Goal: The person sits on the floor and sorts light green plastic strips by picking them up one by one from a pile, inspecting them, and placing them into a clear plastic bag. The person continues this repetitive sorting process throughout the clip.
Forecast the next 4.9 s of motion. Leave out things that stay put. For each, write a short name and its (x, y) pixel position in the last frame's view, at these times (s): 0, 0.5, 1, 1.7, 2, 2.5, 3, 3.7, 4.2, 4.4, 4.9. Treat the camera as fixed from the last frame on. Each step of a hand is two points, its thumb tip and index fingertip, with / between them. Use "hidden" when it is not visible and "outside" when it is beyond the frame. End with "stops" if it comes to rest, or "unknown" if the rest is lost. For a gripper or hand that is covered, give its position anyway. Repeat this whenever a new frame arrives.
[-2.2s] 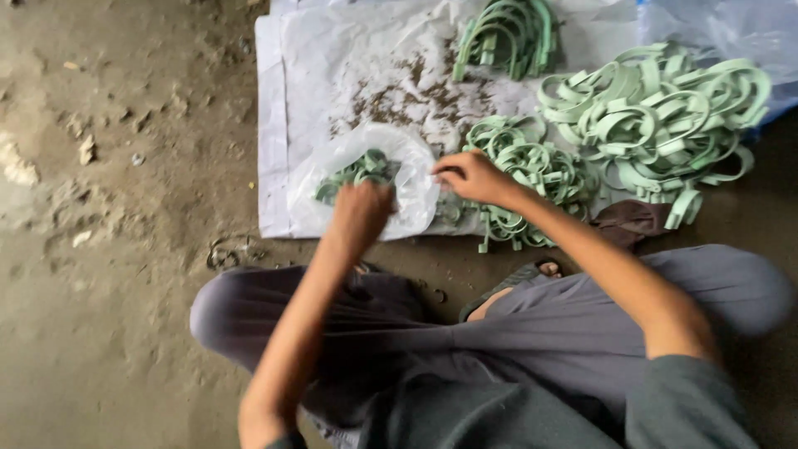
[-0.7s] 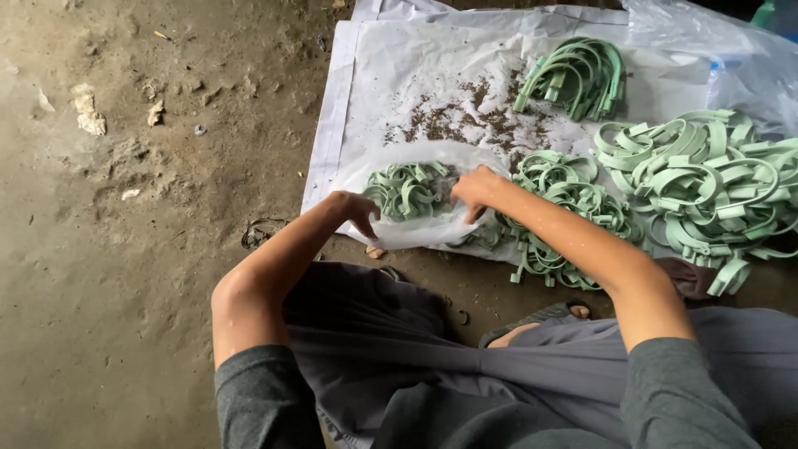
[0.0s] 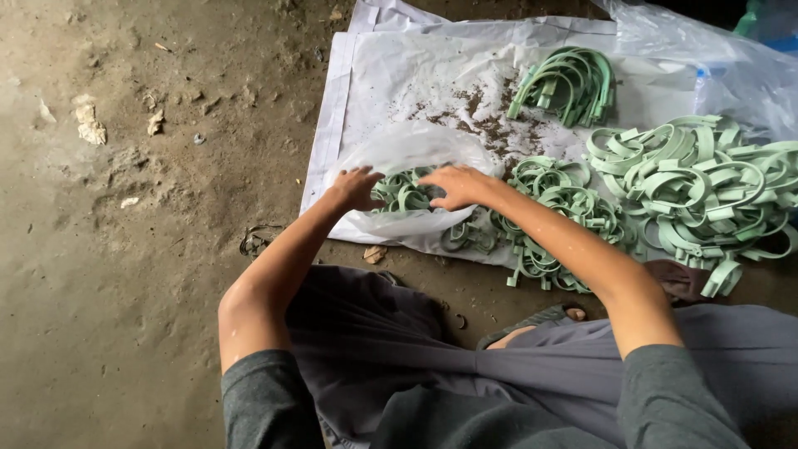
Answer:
clear plastic bag of green strips: (409, 186) (412, 190) (411, 189) (422, 202) (417, 188) (407, 190) stops
curved light green plastic strip: hidden hidden hidden hidden hidden hidden hidden (553, 187) (520, 155) (524, 174) (518, 165)
left hand: (387, 205)/(387, 177) (362, 186)/(330, 165) (339, 182)/(332, 180) (391, 166)/(392, 157) (391, 141)/(377, 97) (401, 266)/(406, 224) (499, 307)/(499, 309) (509, 329)/(509, 310) (505, 324)/(507, 305) (505, 322)/(503, 302) (503, 322)/(501, 302)
right hand: (429, 205)/(414, 184) (469, 168)/(481, 138) (474, 162)/(471, 165) (465, 193)/(484, 174) (470, 192)/(494, 167) (583, 203)/(579, 191) (548, 213)/(552, 204) (561, 194)/(563, 188) (534, 179)/(534, 171) (535, 187)/(528, 183) (538, 192)/(540, 197)

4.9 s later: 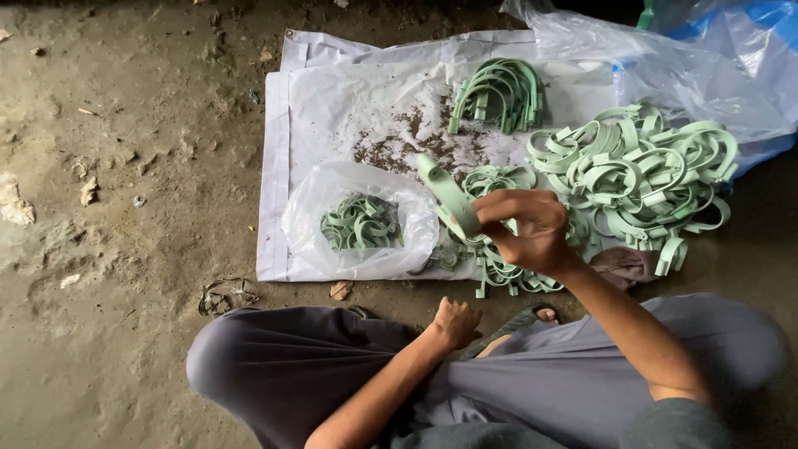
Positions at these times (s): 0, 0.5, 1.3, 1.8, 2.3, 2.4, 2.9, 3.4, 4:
curved light green plastic strip: (450, 197) (374, 216) hidden hidden hidden hidden hidden hidden hidden
curved light green plastic strip: hidden hidden hidden hidden (522, 187) (530, 179) (486, 171) (492, 141) (506, 186)
right hand: (474, 220)/(476, 226) (411, 231)/(399, 233) (547, 198)/(543, 188) (521, 195)/(513, 187) (523, 195)/(523, 187) (538, 177)/(534, 169) (538, 154)/(519, 164) (523, 160)/(491, 181) (491, 233)/(476, 240)

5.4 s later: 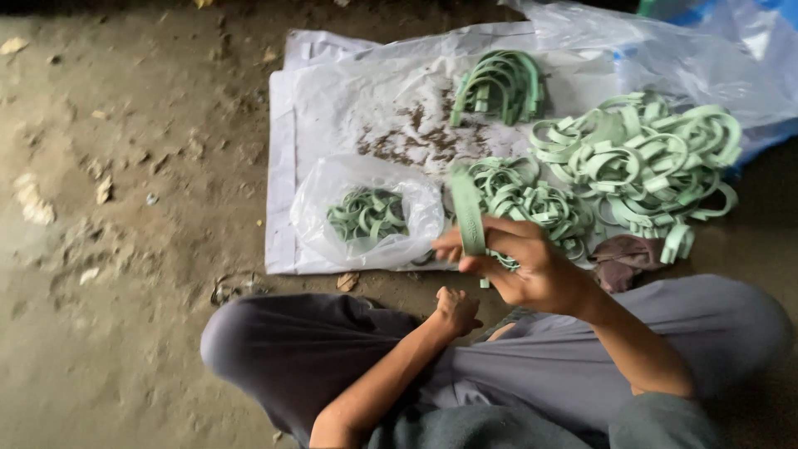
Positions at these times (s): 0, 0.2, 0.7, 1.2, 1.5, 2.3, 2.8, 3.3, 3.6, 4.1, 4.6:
clear plastic bag of green strips: (367, 213) (367, 213) (367, 213) (367, 213) (374, 199) (369, 208) stops
curved light green plastic strip: (466, 208) (400, 194) hidden hidden hidden hidden hidden hidden hidden hidden hidden
left hand: (482, 326)/(470, 306) (481, 323)/(464, 306) (482, 323)/(467, 306) (493, 311)/(485, 292) (366, 164)/(356, 135) (292, 214)/(293, 204) (398, 259)/(394, 214) (537, 335)/(528, 331) (508, 313)/(493, 294) (510, 320)/(497, 300) (507, 320)/(495, 301)
right hand: (455, 268)/(439, 253) (427, 229)/(420, 219) (459, 211)/(464, 200) (521, 194)/(524, 179) (530, 192)/(522, 186) (531, 190)/(532, 188) (541, 195)/(541, 192) (553, 196)/(549, 184) (561, 196)/(552, 182) (545, 196)/(545, 198) (570, 177)/(568, 175)

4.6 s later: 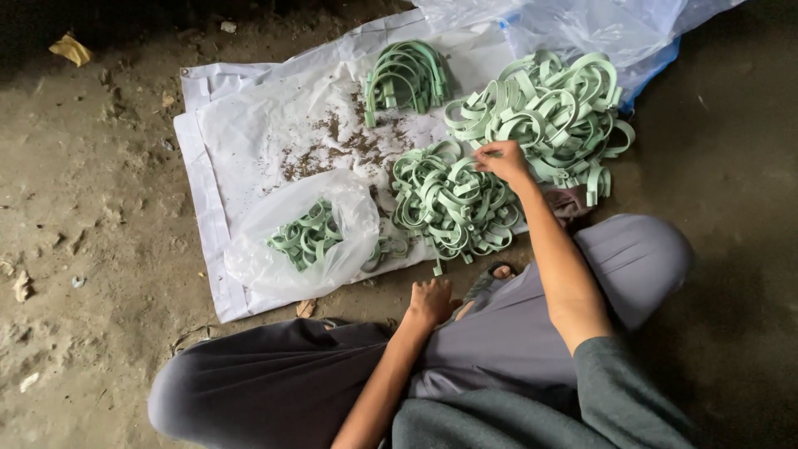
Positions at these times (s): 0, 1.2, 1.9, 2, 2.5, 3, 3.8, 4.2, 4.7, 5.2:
curved light green plastic strip: (461, 167) (414, 196) (388, 179) (392, 185) (366, 211) (346, 257) (334, 203) (325, 217) hidden hidden
right hand: (477, 153)/(475, 152) (437, 183)/(450, 176) (415, 214)/(430, 183) (411, 218)/(429, 196) (392, 224)/(408, 204) (373, 329)/(387, 270) (353, 201)/(367, 198) (341, 225)/(353, 223) (393, 175)/(412, 188) (440, 209)/(445, 198)

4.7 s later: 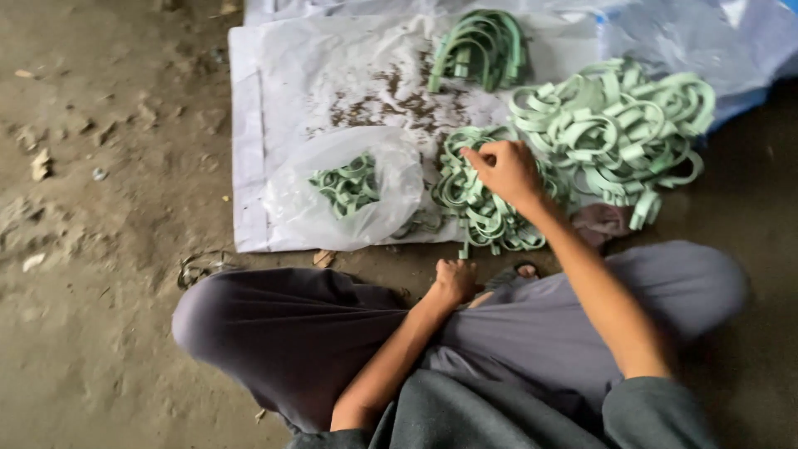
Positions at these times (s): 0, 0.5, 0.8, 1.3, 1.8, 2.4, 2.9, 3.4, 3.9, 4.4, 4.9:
curved light green plastic strip: hidden hidden (508, 186) (534, 158) (544, 210) (524, 220) (363, 202) hidden hidden hidden hidden
curved light green plastic strip: hidden hidden hidden hidden hidden hidden hidden hidden (473, 109) (487, 99) (499, 42)
right hand: (464, 151)/(479, 169) (490, 197)/(497, 188) (505, 185)/(510, 180) (529, 138)/(536, 125) (542, 216)/(538, 165) (532, 221)/(512, 189) (380, 208)/(351, 185) (508, 148)/(492, 140) (480, 120)/(480, 126) (507, 111)/(501, 115) (500, 68)/(497, 71)

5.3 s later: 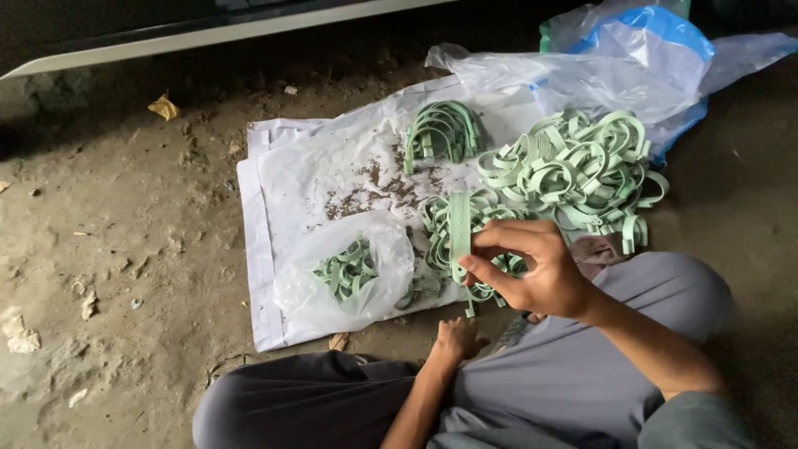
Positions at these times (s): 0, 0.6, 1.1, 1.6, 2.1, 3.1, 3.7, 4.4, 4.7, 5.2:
curved light green plastic strip: (460, 227) (406, 234) hidden hidden hidden hidden hidden hidden hidden hidden
curved light green plastic strip: hidden hidden hidden hidden hidden (456, 201) (461, 259) (429, 225) (426, 233) (398, 254)
left hand: (489, 341)/(473, 325) (491, 340)/(472, 328) (489, 342)/(472, 327) (505, 349)/(487, 332) (498, 349)/(484, 332) (486, 346)/(470, 331) (485, 345)/(468, 331) (484, 345)/(468, 331) (484, 346)/(467, 333) (491, 346)/(471, 333)
right hand: (464, 258)/(467, 264) (419, 250)/(416, 246) (424, 258)/(410, 257) (548, 280)/(550, 269) (550, 280)/(550, 271) (474, 220)/(463, 217) (482, 308)/(454, 248) (446, 267)/(455, 263) (441, 261)/(454, 274) (405, 253)/(404, 254)

